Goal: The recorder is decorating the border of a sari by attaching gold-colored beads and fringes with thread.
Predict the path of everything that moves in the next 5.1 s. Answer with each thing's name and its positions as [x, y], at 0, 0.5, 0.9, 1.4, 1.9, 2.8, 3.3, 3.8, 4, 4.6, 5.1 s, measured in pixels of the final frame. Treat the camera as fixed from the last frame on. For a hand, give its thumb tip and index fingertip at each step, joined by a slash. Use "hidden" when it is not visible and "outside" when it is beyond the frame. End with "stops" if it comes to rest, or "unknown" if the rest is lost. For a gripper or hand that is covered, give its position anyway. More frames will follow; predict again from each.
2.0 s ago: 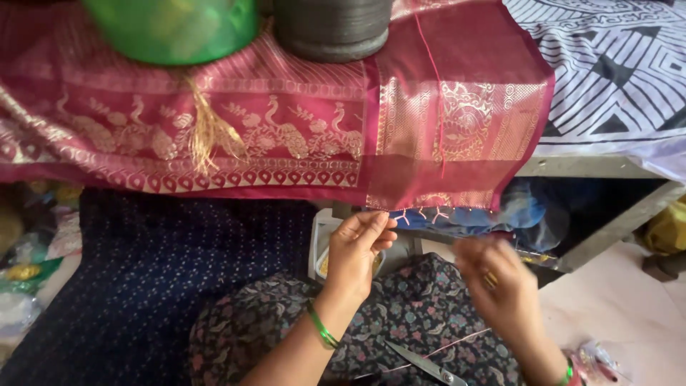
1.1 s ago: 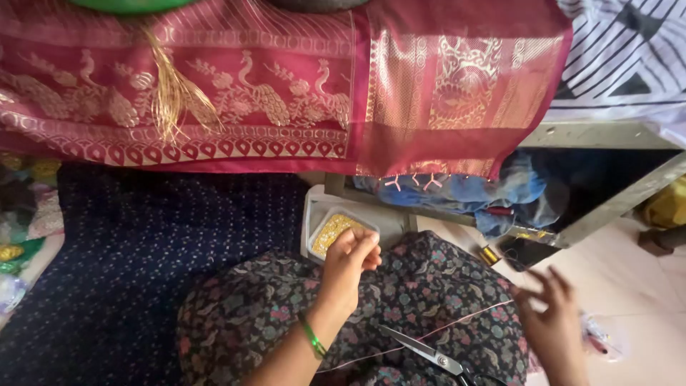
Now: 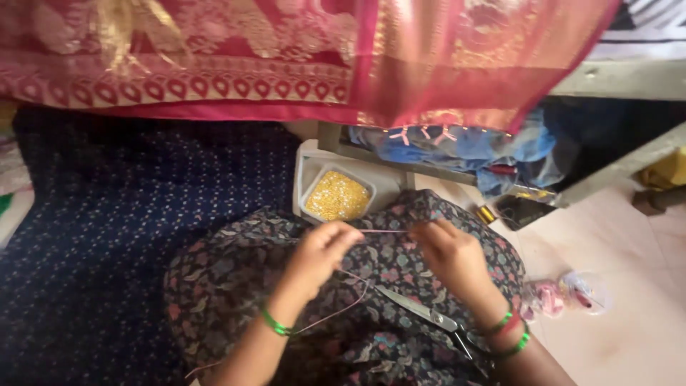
length of light pink thread: [359, 279] [310, 261] [333, 293] [394, 285] [353, 296] stops
needle with thin dark pink thread: hidden hidden hidden [352, 236] [411, 241] hidden hidden hidden hidden hidden [347, 204]
left hand: [355, 236]/[362, 240] [254, 253]/[254, 248] [323, 264]/[314, 254] [381, 287]/[376, 286] [341, 228]/[339, 228] [320, 208]/[314, 191] [320, 205]/[317, 194] [322, 205]/[318, 197] [322, 205]/[319, 199] [321, 205]/[319, 198] [323, 211]/[325, 205]
right hand: [419, 240]/[414, 232] [490, 240]/[490, 233] [435, 250]/[431, 230] [395, 245]/[379, 239] [528, 243]/[528, 232] [351, 212]/[346, 209] [350, 214]/[342, 210] [348, 218]/[339, 217] [349, 220]/[337, 219] [348, 218]/[342, 216] [356, 207]/[350, 202]

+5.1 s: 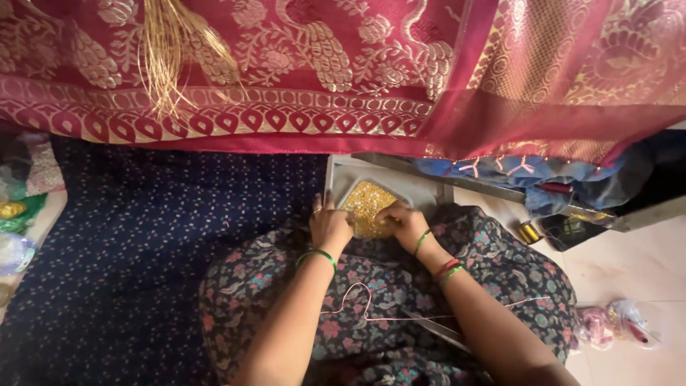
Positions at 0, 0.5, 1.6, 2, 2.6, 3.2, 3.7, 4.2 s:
left hand: [349, 224]/[352, 218] [353, 221]/[359, 223] [366, 218]/[367, 214] [371, 221]/[377, 216] stops

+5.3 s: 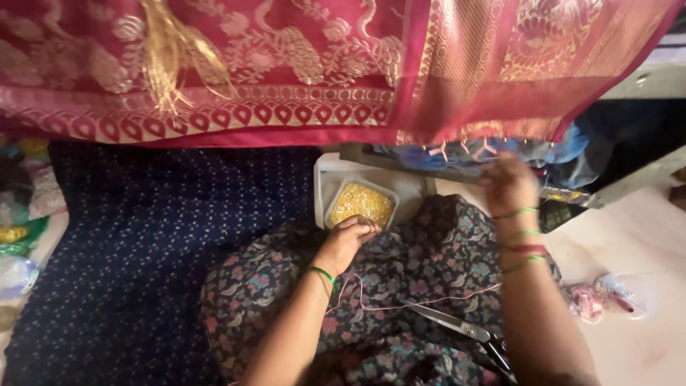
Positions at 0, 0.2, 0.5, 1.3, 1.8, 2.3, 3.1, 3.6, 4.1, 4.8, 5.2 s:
needle with thin dark pink thread: [391, 208] [394, 207] [399, 203] [424, 186] [430, 189] [426, 193] [424, 198] [429, 197] [418, 211] [426, 191] [430, 190]
left hand: [365, 227]/[369, 227] [360, 214]/[363, 215] [406, 166]/[394, 151] [414, 179]/[417, 176] [410, 170]/[405, 190] [410, 179]/[401, 192] [410, 192]/[414, 192] [409, 189]/[412, 190] [404, 183]/[407, 200] [400, 179]/[392, 204] [406, 183]/[414, 180]
right hand: [501, 162]/[500, 165] [597, 170]/[593, 181] [480, 169]/[478, 160] [431, 185]/[432, 171] [455, 201]/[449, 199] [449, 218]/[430, 211] [430, 207]/[435, 201] [435, 206]/[450, 203] [428, 215]/[432, 219] [510, 267]/[510, 264] [511, 263]/[510, 262]

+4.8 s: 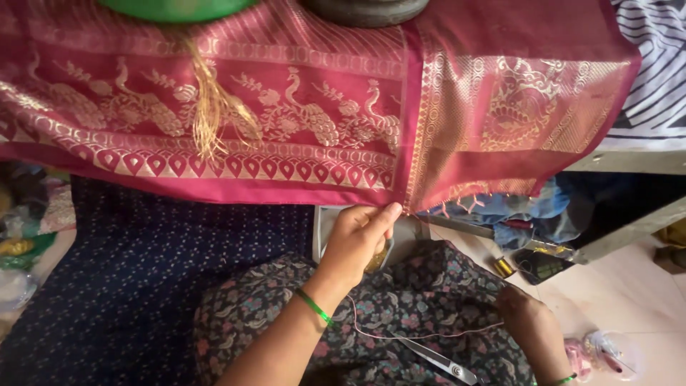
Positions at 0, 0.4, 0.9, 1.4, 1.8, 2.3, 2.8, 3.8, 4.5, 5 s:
pink sari with gold border: [343, 109] [345, 104] [344, 105] [339, 107] [348, 109] [352, 116] [351, 115] [332, 118] [351, 114] [351, 115]
needle with thin dark pink thread: [420, 223] [423, 223] [422, 219] [420, 228] [401, 236] [403, 246] [404, 250] [423, 251] [399, 232] [416, 235]
left hand: [394, 210]/[386, 232] [400, 214]/[407, 212] [401, 210]/[413, 214] [398, 216]/[402, 211] [394, 242]/[392, 238] [395, 261]/[393, 255] [399, 263]/[396, 255] [383, 235]/[391, 236] [389, 234]/[397, 237] [406, 241]/[409, 239]
right hand: [499, 302]/[500, 299] [500, 298]/[500, 297] [504, 304]/[506, 301] [497, 294]/[500, 288] [436, 277]/[422, 263] [429, 258]/[411, 244] [422, 258]/[411, 247] [532, 318]/[528, 314] [409, 239]/[404, 232] [436, 243]/[428, 237]

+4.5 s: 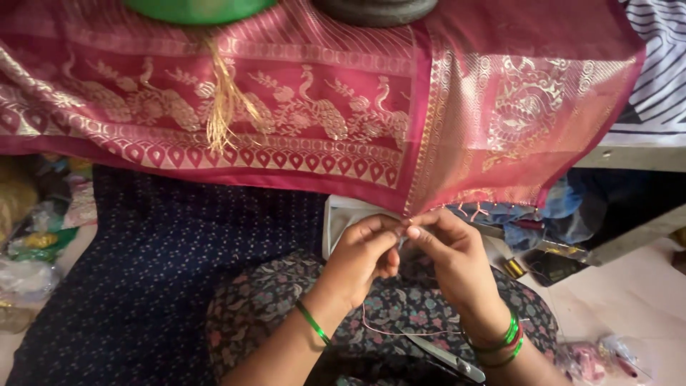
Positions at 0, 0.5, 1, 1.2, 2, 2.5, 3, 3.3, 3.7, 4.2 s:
needle with thin dark pink thread: [405, 226] [422, 228] [417, 224] [423, 229] [406, 225] [416, 241] [415, 237] [416, 236] [425, 249] [425, 251]
left hand: [395, 228]/[403, 231] [411, 235]/[415, 233] [406, 234]/[412, 218] [405, 238]/[407, 227] [405, 238]/[398, 231] [415, 250]/[407, 244] [401, 241]/[395, 242] [400, 241]/[394, 242] [416, 256]/[417, 246] [407, 256]/[409, 247]
right hand: [415, 233]/[410, 226] [442, 236]/[434, 230] [431, 238]/[432, 230] [438, 244]/[434, 229] [422, 236]/[413, 221] [424, 251]/[424, 244] [440, 241]/[433, 239] [443, 241]/[435, 240] [433, 263]/[429, 254] [448, 251]/[452, 245]

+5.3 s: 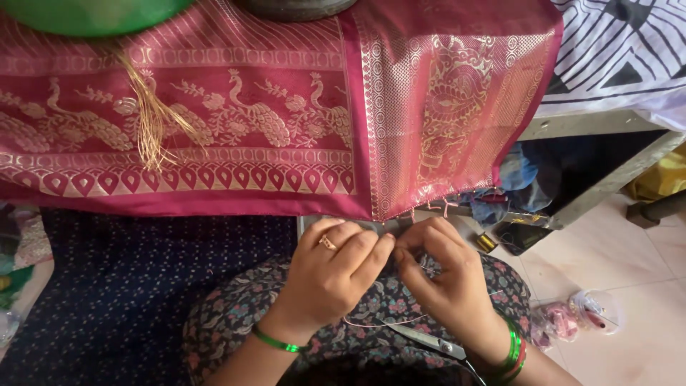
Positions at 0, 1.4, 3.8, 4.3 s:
pink sari with gold border: [298, 118] [297, 111] [376, 84] [382, 96]
needle with thin dark pink thread: [394, 240] [381, 233] [418, 256] [418, 256]
left hand: [381, 257]/[390, 234] [376, 240]/[372, 235] [238, 104]/[214, 81] [434, 172]/[429, 164]
right hand: [403, 257]/[406, 249] [389, 245]/[387, 233] outside/[685, 169] outside/[484, 367]

